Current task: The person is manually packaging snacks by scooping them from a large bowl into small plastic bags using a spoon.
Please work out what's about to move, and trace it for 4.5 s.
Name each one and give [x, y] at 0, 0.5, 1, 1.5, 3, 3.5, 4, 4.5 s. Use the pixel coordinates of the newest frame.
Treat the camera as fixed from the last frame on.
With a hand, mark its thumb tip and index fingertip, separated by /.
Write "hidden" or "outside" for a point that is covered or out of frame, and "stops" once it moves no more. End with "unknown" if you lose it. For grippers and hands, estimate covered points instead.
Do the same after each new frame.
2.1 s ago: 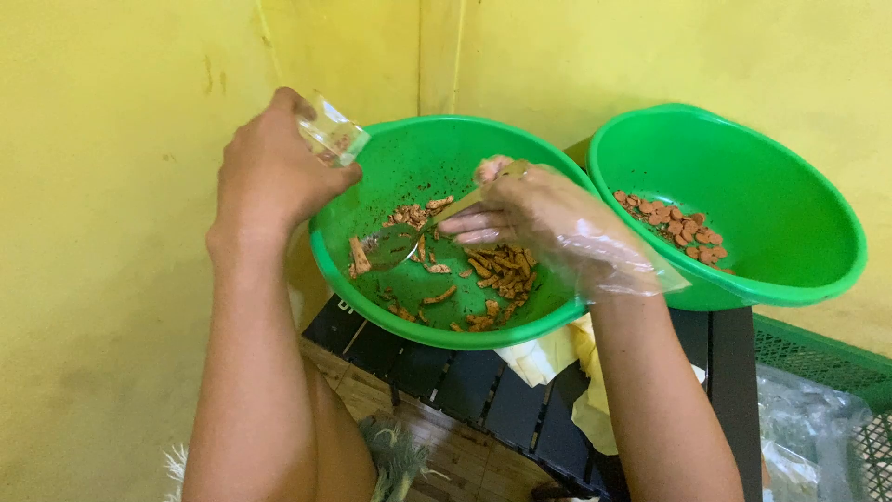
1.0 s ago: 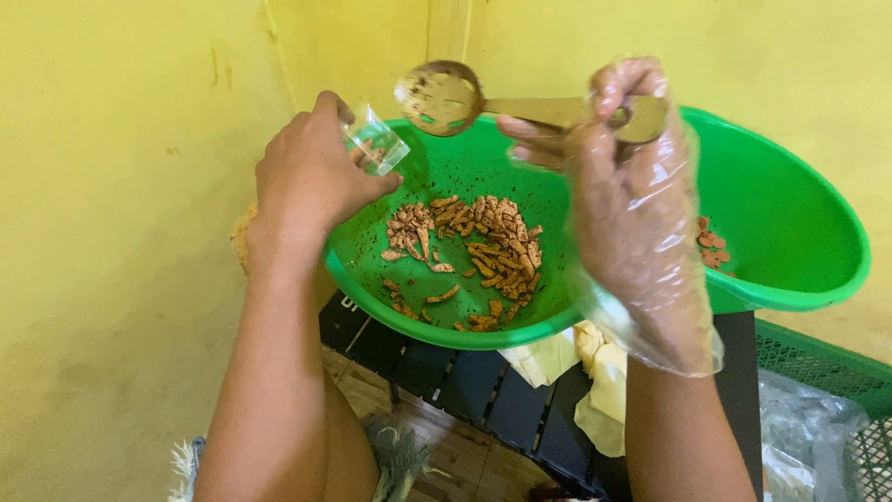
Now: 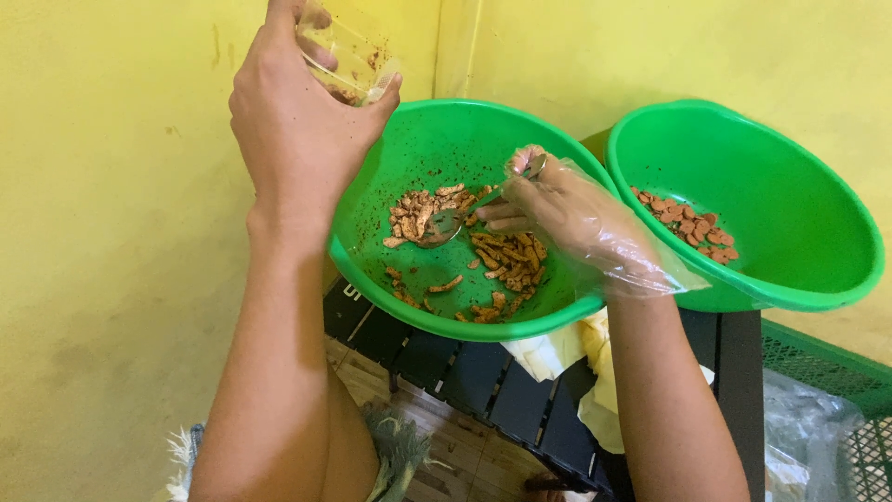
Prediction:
slotted metal spoon: [477, 204] [495, 177] [568, 172] [565, 201] [527, 130] [567, 189] [551, 186] [583, 131]
clear plastic snack bag: [346, 70] [351, 118] [363, 140] [366, 141] [393, 157] [389, 155] [390, 155] [396, 162]
left hand: [394, 76]/[324, 28] [382, 154]/[338, 100] [384, 184]/[340, 126] [391, 184]/[340, 126] [411, 203]/[371, 141] [412, 200]/[372, 141] [414, 201]/[373, 141] [409, 206]/[370, 149]
right hand: [506, 175]/[494, 208] [535, 149]/[541, 161] [616, 137]/[605, 147] [588, 170]/[581, 168] [565, 120]/[540, 130] [600, 147]/[583, 176] [576, 155]/[559, 167] [638, 108]/[614, 111]

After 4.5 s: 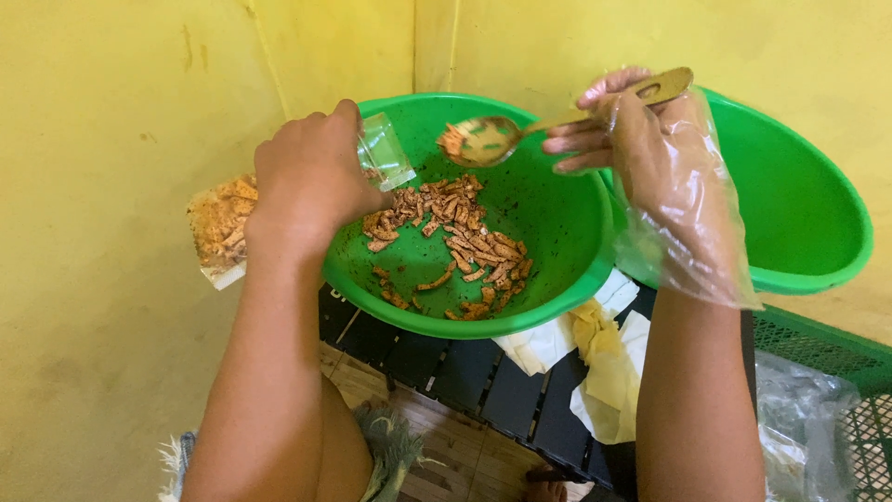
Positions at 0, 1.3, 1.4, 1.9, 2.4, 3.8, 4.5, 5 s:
slotted metal spoon: [560, 120] [527, 176] [527, 175] [550, 118] [480, 113] [528, 154] [471, 116] [562, 187]
right hand: [614, 94]/[591, 99] [544, 154]/[525, 160] [549, 153]/[532, 155] [602, 107]/[573, 100] [527, 112]/[512, 116] [564, 130]/[546, 140] [526, 117]/[492, 129] [600, 126]/[582, 196]

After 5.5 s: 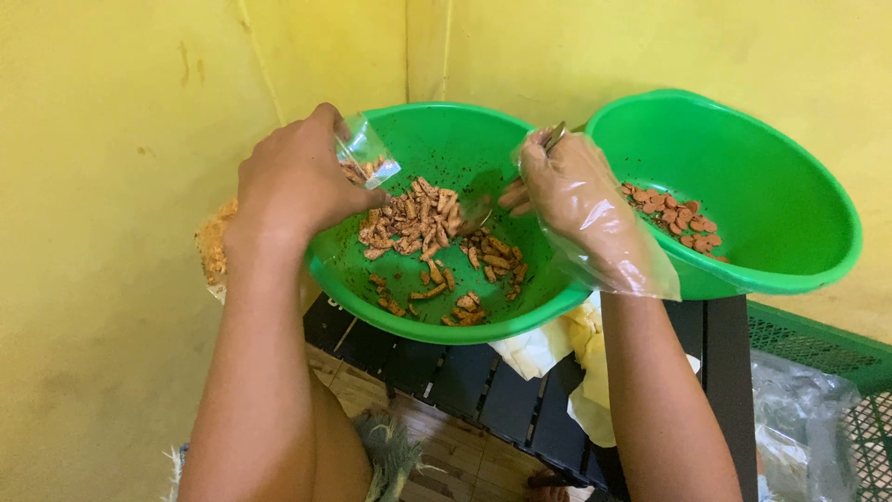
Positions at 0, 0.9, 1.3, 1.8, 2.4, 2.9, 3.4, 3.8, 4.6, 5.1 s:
slotted metal spoon: [505, 192] [539, 193] [527, 243] [540, 250] [517, 178] [483, 170] [463, 184] [479, 183] [511, 174] [530, 182]
right hand: [526, 133]/[516, 195] [581, 118]/[579, 151] [550, 152]/[558, 176] [560, 144]/[574, 164] [539, 122]/[535, 151] [508, 141]/[491, 154] [470, 191]/[461, 183] [486, 177]/[475, 181] [527, 147]/[516, 159] [549, 145]/[539, 158]

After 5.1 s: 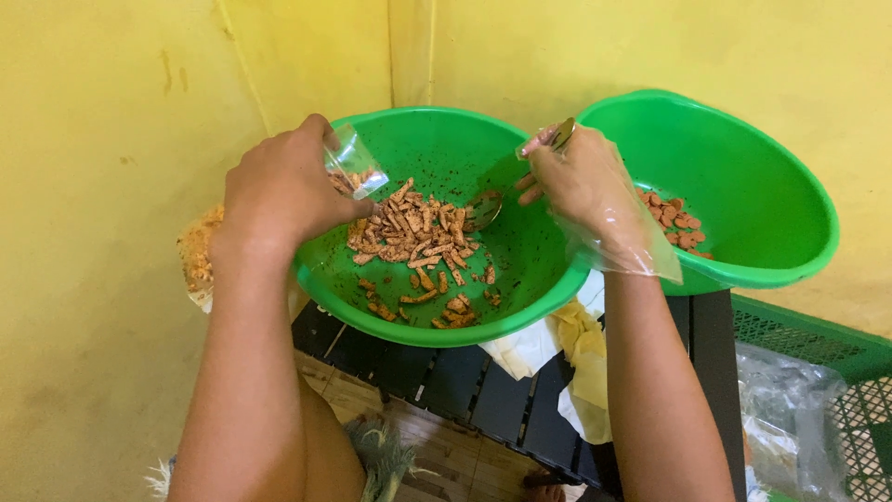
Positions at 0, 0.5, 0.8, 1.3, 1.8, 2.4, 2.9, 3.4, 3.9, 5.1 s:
slotted metal spoon: [516, 184] [524, 152] [499, 124] [528, 97] [562, 79] [537, 127] [585, 121] [588, 114] [602, 129] [573, 170]
clear plastic snack bag: [348, 170] [352, 175] [354, 173] [327, 132] [320, 80] [451, 184] [444, 186] [436, 192] [427, 239] [421, 246]
left hand: [378, 217]/[330, 158] [375, 221]/[334, 158] [375, 217]/[331, 162] [364, 165]/[309, 108] [389, 65]/[307, 22] [465, 202]/[459, 151] [488, 209]/[477, 133] [490, 214]/[484, 142] [478, 232]/[486, 163] [473, 245]/[494, 187]
right hand: [533, 147]/[523, 160] [561, 130]/[544, 129] [537, 85]/[526, 98] [570, 77]/[575, 72] [606, 55]/[616, 49] [582, 80]/[564, 84] [622, 91]/[580, 77] [636, 73]/[595, 95] [656, 100]/[613, 104] [623, 138]/[564, 163]

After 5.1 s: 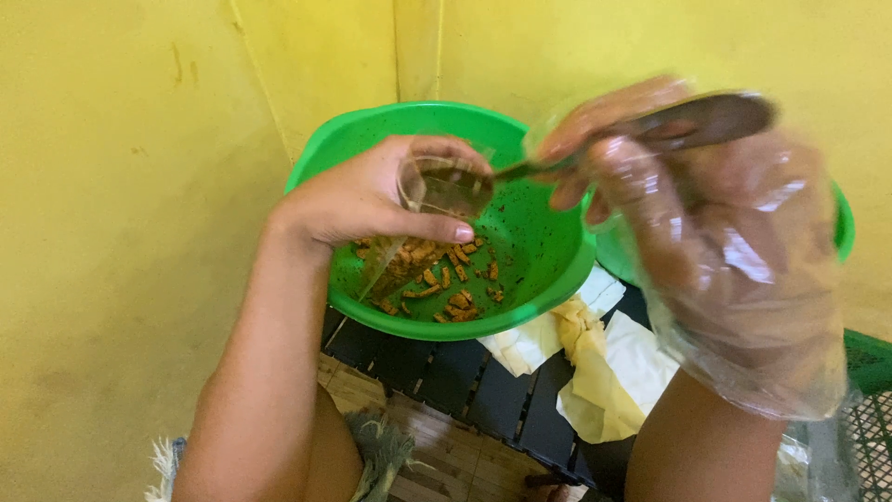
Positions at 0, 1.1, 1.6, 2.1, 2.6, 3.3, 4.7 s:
slotted metal spoon: [557, 162] [478, 156] [602, 100] [509, 165] [516, 178] [528, 176] [570, 87]
clear plastic snack bag: [415, 240] [411, 230] [382, 225] [412, 227] [455, 266] [468, 257] [392, 203]
left hand: [467, 239]/[490, 181] [481, 220]/[478, 168] [447, 215]/[424, 147] [442, 248]/[410, 180] [456, 267]/[469, 199] [459, 264]/[488, 199] [427, 208]/[378, 165]
right hand: [606, 128]/[551, 155] [495, 137]/[480, 134] [653, 51]/[635, 59] [513, 133]/[526, 166] [507, 136]/[531, 184] [530, 128]/[536, 173] [636, 59]/[616, 53]

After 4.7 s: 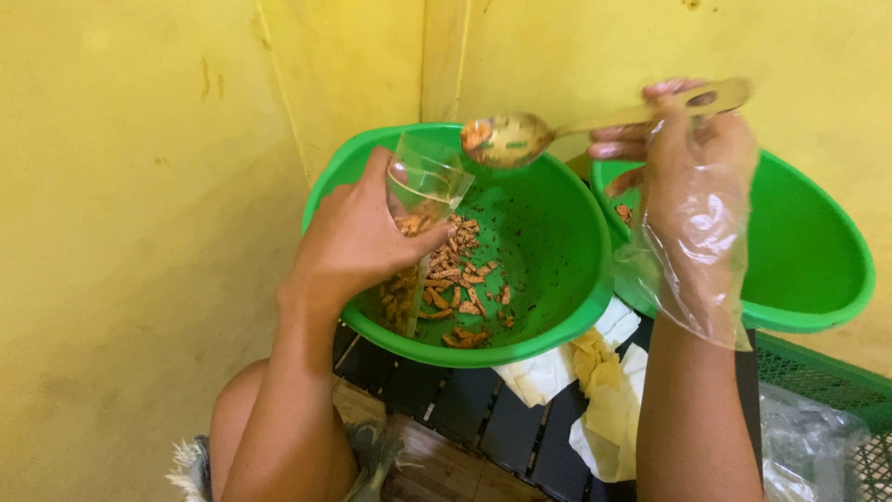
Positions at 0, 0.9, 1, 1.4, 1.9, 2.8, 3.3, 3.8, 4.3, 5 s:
slotted metal spoon: [602, 121] [529, 174] [528, 179] [498, 195] [510, 201] [551, 152] [578, 117] [552, 107] [506, 200] [506, 198]
clear plastic snack bag: [415, 226] [427, 228] [439, 235] [415, 171] [279, 224] [353, 200] [367, 198] [359, 193] stops
left hand: [451, 233]/[402, 187] [466, 234]/[414, 182] [480, 242]/[431, 188] [474, 167]/[403, 112] [340, 224]/[314, 148] [377, 232]/[354, 162] [382, 232]/[352, 165] [378, 222]/[350, 162] stops
right hand: [672, 98]/[650, 91] [551, 144]/[539, 149] [547, 149]/[535, 155] [508, 168]/[498, 174] [527, 160]/[526, 176] [606, 136]/[586, 131] [660, 97]/[641, 76] [617, 89]/[603, 77] [535, 173]/[528, 171] [543, 164]/[529, 171]

